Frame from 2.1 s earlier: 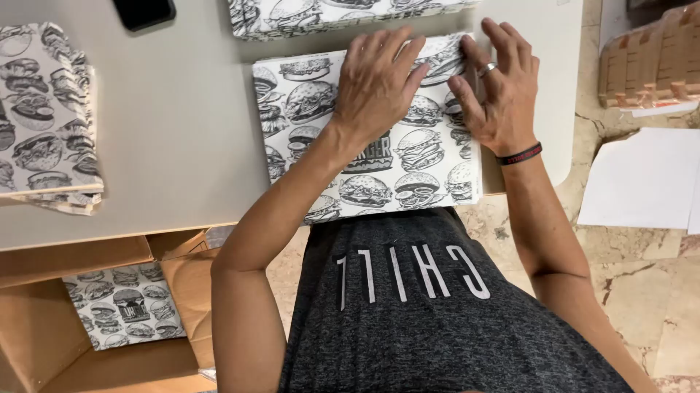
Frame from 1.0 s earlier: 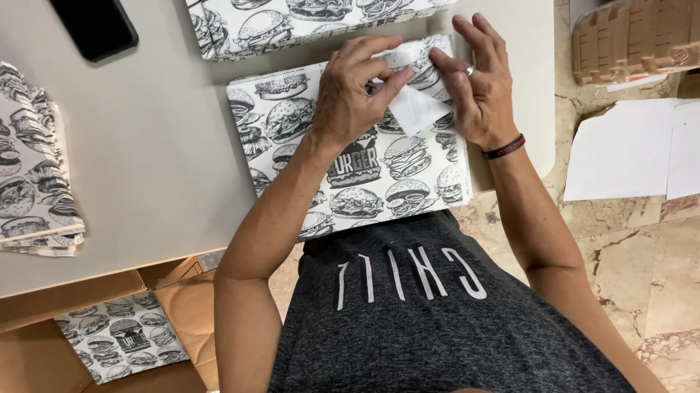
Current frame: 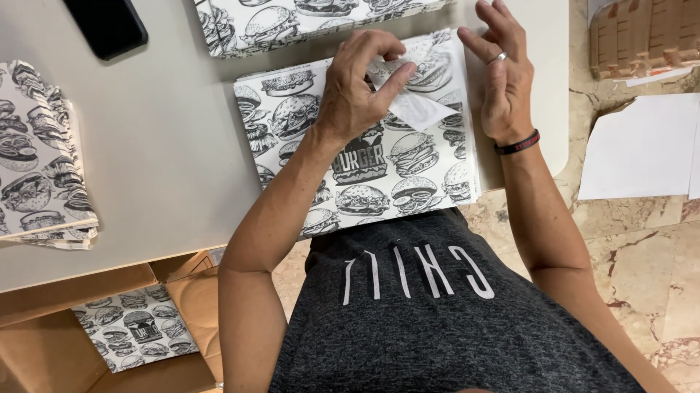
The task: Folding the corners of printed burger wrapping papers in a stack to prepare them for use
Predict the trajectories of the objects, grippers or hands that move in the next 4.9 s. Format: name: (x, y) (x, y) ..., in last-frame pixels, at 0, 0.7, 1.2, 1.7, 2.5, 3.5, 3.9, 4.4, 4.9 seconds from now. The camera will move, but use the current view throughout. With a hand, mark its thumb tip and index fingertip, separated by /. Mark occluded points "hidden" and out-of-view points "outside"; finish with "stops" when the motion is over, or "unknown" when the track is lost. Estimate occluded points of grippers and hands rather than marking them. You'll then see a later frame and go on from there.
left hand: (409, 68)/(399, 57) (413, 71)/(401, 74) (412, 64)/(392, 93) (394, 61)/(390, 92) (415, 75)/(405, 54) (389, 88)/(392, 85) (385, 73)/(408, 52) (395, 73)/(387, 104) (401, 81)/(391, 79)
right hand: (499, 64)/(460, 36) (472, 73)/(433, 55) (472, 64)/(444, 45) (484, 58)/(450, 44) (477, 87)/(465, 67) (454, 85)/(447, 73) (448, 125)/(423, 123) (459, 80)/(447, 43) (481, 86)/(458, 42)

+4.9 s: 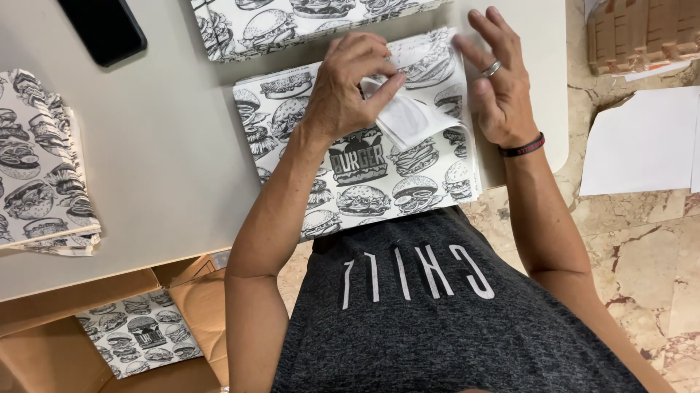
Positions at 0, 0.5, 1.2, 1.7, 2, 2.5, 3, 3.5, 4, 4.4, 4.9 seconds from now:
left hand: (401, 80)/(390, 79) (400, 73)/(380, 97) (393, 71)/(380, 100) (403, 81)/(392, 60) (390, 72)/(383, 94) (400, 78)/(393, 73) (380, 86)/(388, 84) (405, 87)/(387, 90) (400, 90)/(401, 65) (401, 92)/(377, 106) (400, 84)/(398, 58)
right hand: (481, 83)/(457, 40) (470, 77)/(445, 52) (473, 76)/(447, 50) (484, 81)/(458, 37) (473, 75)/(447, 45) (469, 88)/(439, 58) (486, 74)/(459, 44) (468, 87)/(445, 55) (480, 78)/(453, 46) (470, 76)/(444, 52) (470, 91)/(442, 54)

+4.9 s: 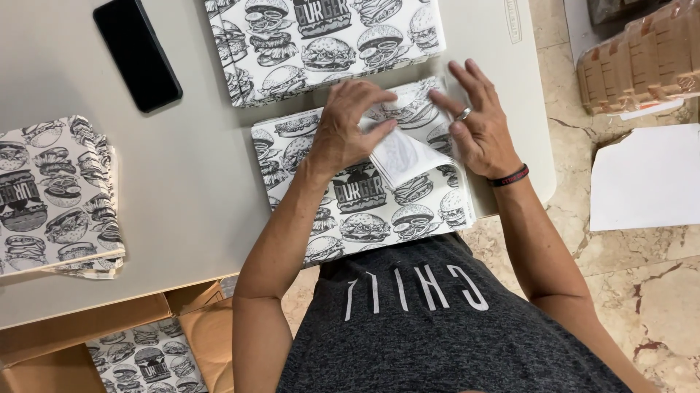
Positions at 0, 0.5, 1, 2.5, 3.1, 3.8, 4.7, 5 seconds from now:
left hand: (396, 122)/(392, 101) (396, 124)/(382, 132) (386, 121)/(380, 130) (393, 123)/(383, 128) (385, 126)/(384, 128) (392, 120)/(387, 117) (398, 122)/(397, 104) (385, 124)/(386, 121)
right hand: (454, 126)/(429, 96) (451, 117)/(430, 96) (460, 116)/(435, 96) (449, 121)/(429, 96) (459, 113)/(437, 92) (460, 119)/(446, 81) (430, 121)/(447, 128) (455, 115)/(437, 99)

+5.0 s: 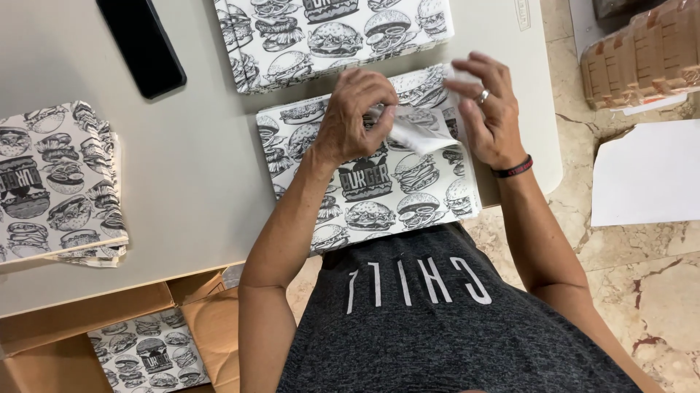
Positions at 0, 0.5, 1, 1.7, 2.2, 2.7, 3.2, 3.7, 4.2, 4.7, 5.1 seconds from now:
left hand: (392, 111)/(393, 109) (406, 113)/(385, 120) (408, 113)/(395, 104) (399, 108)/(410, 95) (398, 104)/(398, 102) (399, 106)/(405, 90) (399, 114)/(403, 107) (401, 107)/(400, 101) (399, 105)/(396, 97) (401, 106)/(398, 102) (391, 123)/(394, 121)
right hand: (464, 101)/(445, 85) (457, 100)/(430, 86) (441, 110)/(441, 90) (454, 106)/(442, 94) (459, 100)/(442, 96) (457, 105)/(442, 98) (449, 106)/(447, 88) (449, 105)/(448, 89) (458, 104)/(449, 102) (452, 115)/(440, 106) (453, 97)/(454, 111)

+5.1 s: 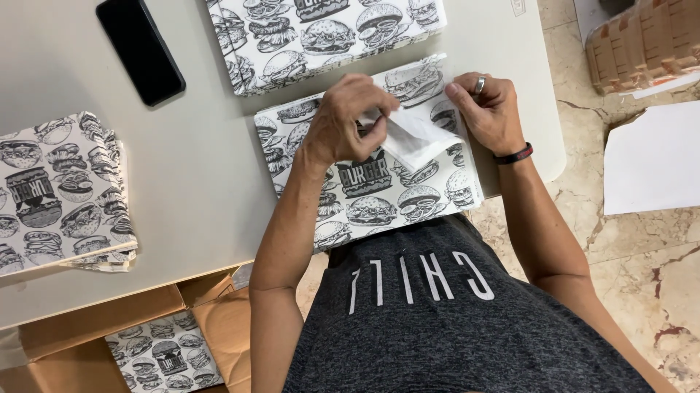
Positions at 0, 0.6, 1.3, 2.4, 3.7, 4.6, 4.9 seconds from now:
left hand: (386, 118)/(389, 115) (392, 106)/(401, 72) (374, 95)/(396, 81) (396, 103)/(387, 91) (399, 104)/(387, 103) (398, 102)/(387, 101) (400, 103)/(394, 100)
right hand: (447, 88)/(449, 102) (446, 106)/(476, 125) (448, 141)/(423, 126) (470, 91)/(440, 68) (439, 102)/(437, 99) (432, 108)/(444, 114) (437, 106)/(439, 108)

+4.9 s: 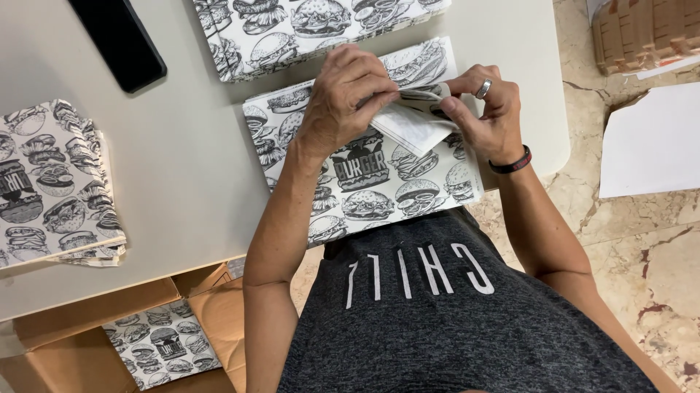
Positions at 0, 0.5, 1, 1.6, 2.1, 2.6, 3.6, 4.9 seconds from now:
left hand: (401, 94)/(395, 90) (393, 88)/(389, 85) (395, 101)/(392, 92) (400, 96)/(409, 86) (390, 103)/(389, 105) (395, 100)/(407, 71) (402, 105)/(388, 95) (407, 98)/(405, 72)
right hand: (441, 99)/(443, 99) (451, 89)/(474, 113) (442, 89)/(449, 100) (447, 110)/(436, 96) (457, 93)/(469, 109) (434, 116)/(431, 99) (434, 116)/(433, 98) (439, 93)/(447, 95)

